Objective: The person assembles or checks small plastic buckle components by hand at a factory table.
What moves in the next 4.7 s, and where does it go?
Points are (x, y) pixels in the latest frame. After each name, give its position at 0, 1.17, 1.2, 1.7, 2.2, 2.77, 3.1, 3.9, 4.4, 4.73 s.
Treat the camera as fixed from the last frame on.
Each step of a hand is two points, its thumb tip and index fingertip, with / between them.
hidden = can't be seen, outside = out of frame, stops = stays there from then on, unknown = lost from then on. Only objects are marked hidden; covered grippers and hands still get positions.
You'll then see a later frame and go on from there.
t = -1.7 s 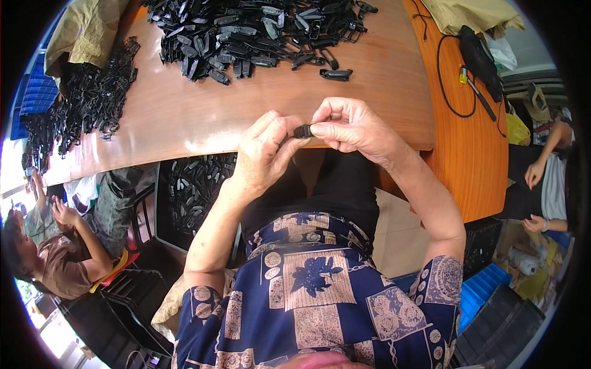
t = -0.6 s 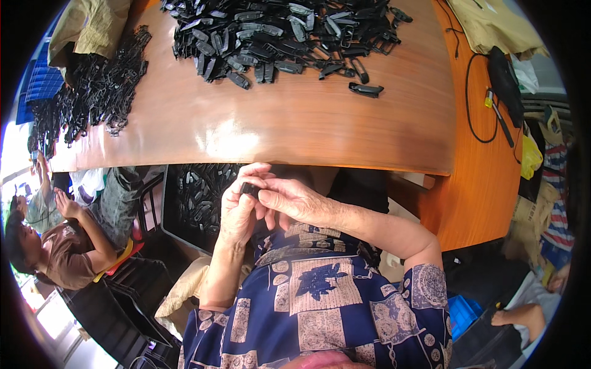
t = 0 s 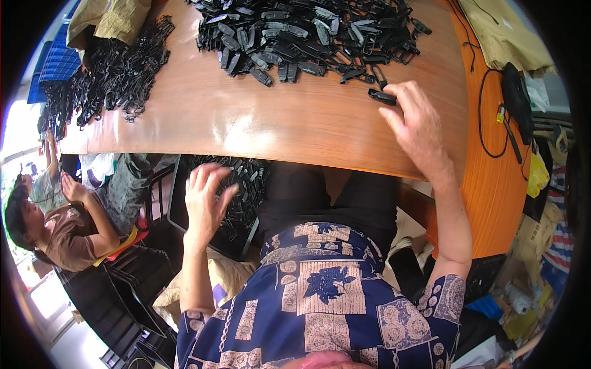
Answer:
black plastic buckle body: (382, 96) (351, 112) (356, 114) (371, 107) (370, 117) (374, 135) (382, 170) (416, 202) hidden hidden
black plastic buckle frame: hidden (402, 85) (407, 84) (390, 112) (388, 125) (383, 137) (382, 170) (411, 202) hidden hidden
left hand: (234, 187)/(227, 172) (355, 121)/(352, 111) (358, 123)/(354, 113) (372, 117)/(369, 103) (368, 128)/(368, 111) (373, 143)/(374, 128) (373, 173)/(379, 162) (407, 190)/(412, 181) (374, 186)/(381, 183) (299, 146)/(304, 159)
right hand: (384, 111)/(388, 93) (405, 84)/(403, 86) (405, 83)/(403, 87) (391, 103)/(388, 109) (395, 119)/(385, 115) (397, 137)/(392, 131) (389, 173)/(387, 167) (433, 203)/(391, 203) (375, 196)/(349, 201) (387, 165)/(391, 154)

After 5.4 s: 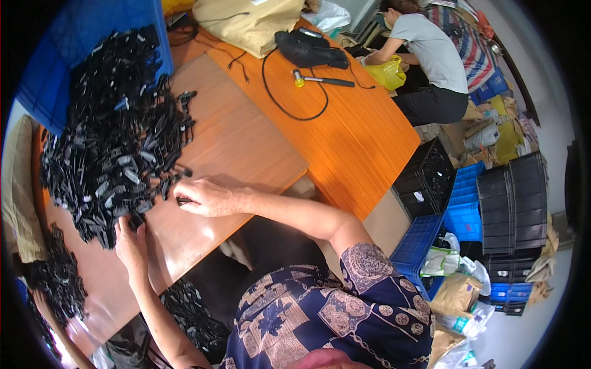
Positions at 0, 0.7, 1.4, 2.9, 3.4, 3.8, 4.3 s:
black plastic buckle frame: (183, 200) (190, 198) hidden (216, 246) (213, 268) (201, 281) hidden
black plastic buckle body: (135, 221) (147, 229) hidden (210, 249) (206, 264) (197, 278) hidden
left hand: (139, 226)/(127, 218) (152, 230)/(150, 225) (150, 238)/(145, 227) (217, 251)/(210, 246) (198, 266)/(200, 258) (198, 284)/(195, 264) (163, 314)/(150, 312)
right hand: (190, 206)/(180, 197) (189, 200)/(192, 195) (190, 205)/(187, 201) (218, 244)/(221, 241) (215, 258)/(211, 282) (206, 279)/(198, 289) (222, 184)/(225, 179)

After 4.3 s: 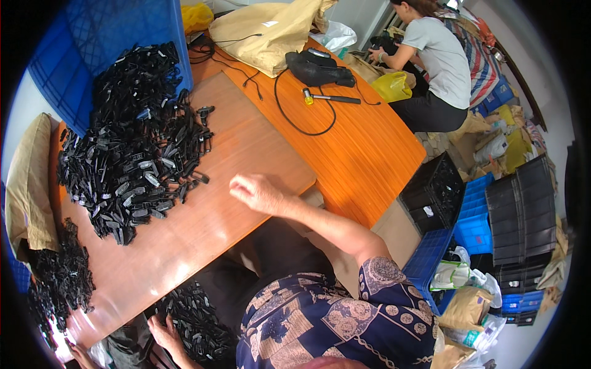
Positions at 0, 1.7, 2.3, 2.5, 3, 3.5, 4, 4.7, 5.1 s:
black plastic buckle body: hidden hidden hidden hidden hidden hidden (154, 232) (159, 235) (179, 246)
black plastic buckle frame: hidden hidden hidden hidden hidden hidden (205, 168) (217, 178) (207, 213)
right hand: (232, 192)/(235, 188) (238, 175)/(242, 174) (257, 166)/(256, 162) (241, 157)/(241, 147) (208, 168)/(201, 150) (207, 160)/(207, 146) (202, 173)/(201, 164) (214, 181)/(212, 175) (210, 216)/(206, 212)

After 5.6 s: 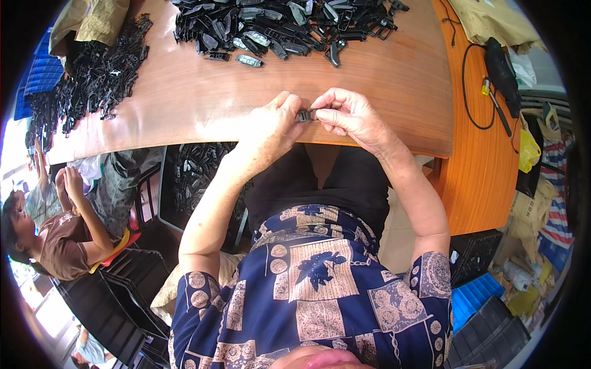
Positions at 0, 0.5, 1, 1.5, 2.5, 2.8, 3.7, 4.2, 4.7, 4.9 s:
black plastic buckle body: (303, 115) (321, 117) (327, 106) (326, 114) (260, 130) (277, 126) hidden hidden hidden hidden
black plastic buckle frame: (315, 114) (329, 117) (334, 107) (332, 119) (268, 137) (285, 134) hidden hidden hidden hidden
left hand: (299, 124)/(300, 109) (320, 127)/(310, 113) (326, 119)/(317, 108) (323, 128)/(316, 119) (264, 124)/(275, 123) (282, 123)/(292, 124) (197, 82)/(198, 91) (190, 80)/(190, 80) (233, 108)/(226, 107) (227, 112)/(222, 111)
right hand: (318, 113)/(314, 109) (331, 113)/(335, 111) (333, 101)/(343, 99) (330, 105)/(318, 117) (275, 127)/(262, 133) (292, 132)/(290, 137) (318, 109)/(326, 121) (320, 105)/(314, 103) stops

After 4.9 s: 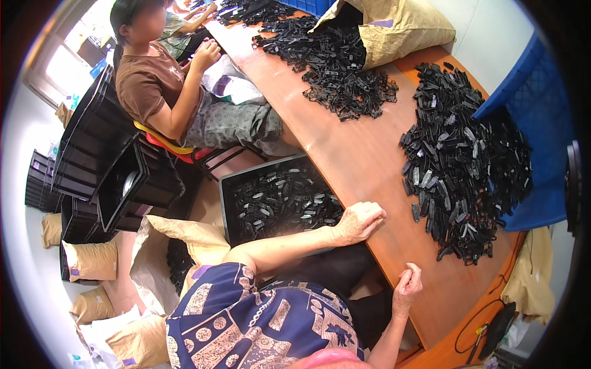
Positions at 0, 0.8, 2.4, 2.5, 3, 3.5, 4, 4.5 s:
black plastic buckle body: hidden hidden (398, 244) (398, 244) (400, 250) (403, 251) (399, 251) (403, 274)
black plastic buckle frame: hidden hidden (406, 251) (406, 251) (405, 254) (407, 254) (403, 255) (404, 279)
left hand: (380, 220)/(379, 216) (377, 164)/(380, 160) (394, 248)/(400, 240) (394, 249)/(400, 240) (396, 254)/(402, 244) (402, 257)/(402, 248) (396, 258)/(399, 249) (395, 276)/(400, 265)
right hand: (409, 269)/(408, 265) (404, 270)/(405, 266) (413, 253)/(410, 248) (411, 253)/(408, 247) (410, 253)/(406, 248) (408, 253)/(411, 256) (407, 250)/(407, 253) (413, 271)/(400, 265)

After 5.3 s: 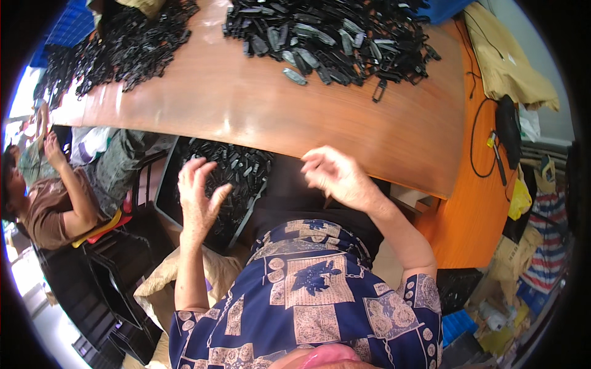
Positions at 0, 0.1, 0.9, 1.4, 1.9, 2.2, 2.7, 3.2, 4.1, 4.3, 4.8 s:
black plastic buckle body: (295, 77) (295, 77) (297, 95) (310, 113) (324, 112) (206, 63) (190, 37) (205, 33) hidden hidden hidden
black plastic buckle frame: (380, 89) (380, 89) (369, 108) (344, 119) (347, 124) (279, 98) (221, 73) (220, 81) (206, 87) (213, 85) (213, 87)
left hand: (228, 184)/(215, 166) (235, 154)/(228, 135) (294, 104)/(295, 94) (315, 121)/(311, 108) (325, 124)/(318, 110) (213, 62)/(208, 59) (197, 35)/(190, 35) (213, 31)/(205, 33) (77, 73)/(71, 78) (88, 56)/(81, 63) (79, 69)/(74, 69)
right hand: (308, 177)/(306, 160) (344, 142)/(345, 136) (374, 103)/(366, 90) (341, 116)/(339, 111) (343, 125)/(343, 119) (276, 99)/(273, 92) (221, 73)/(221, 70) (221, 83)/(221, 79) (206, 87)/(206, 84) stops

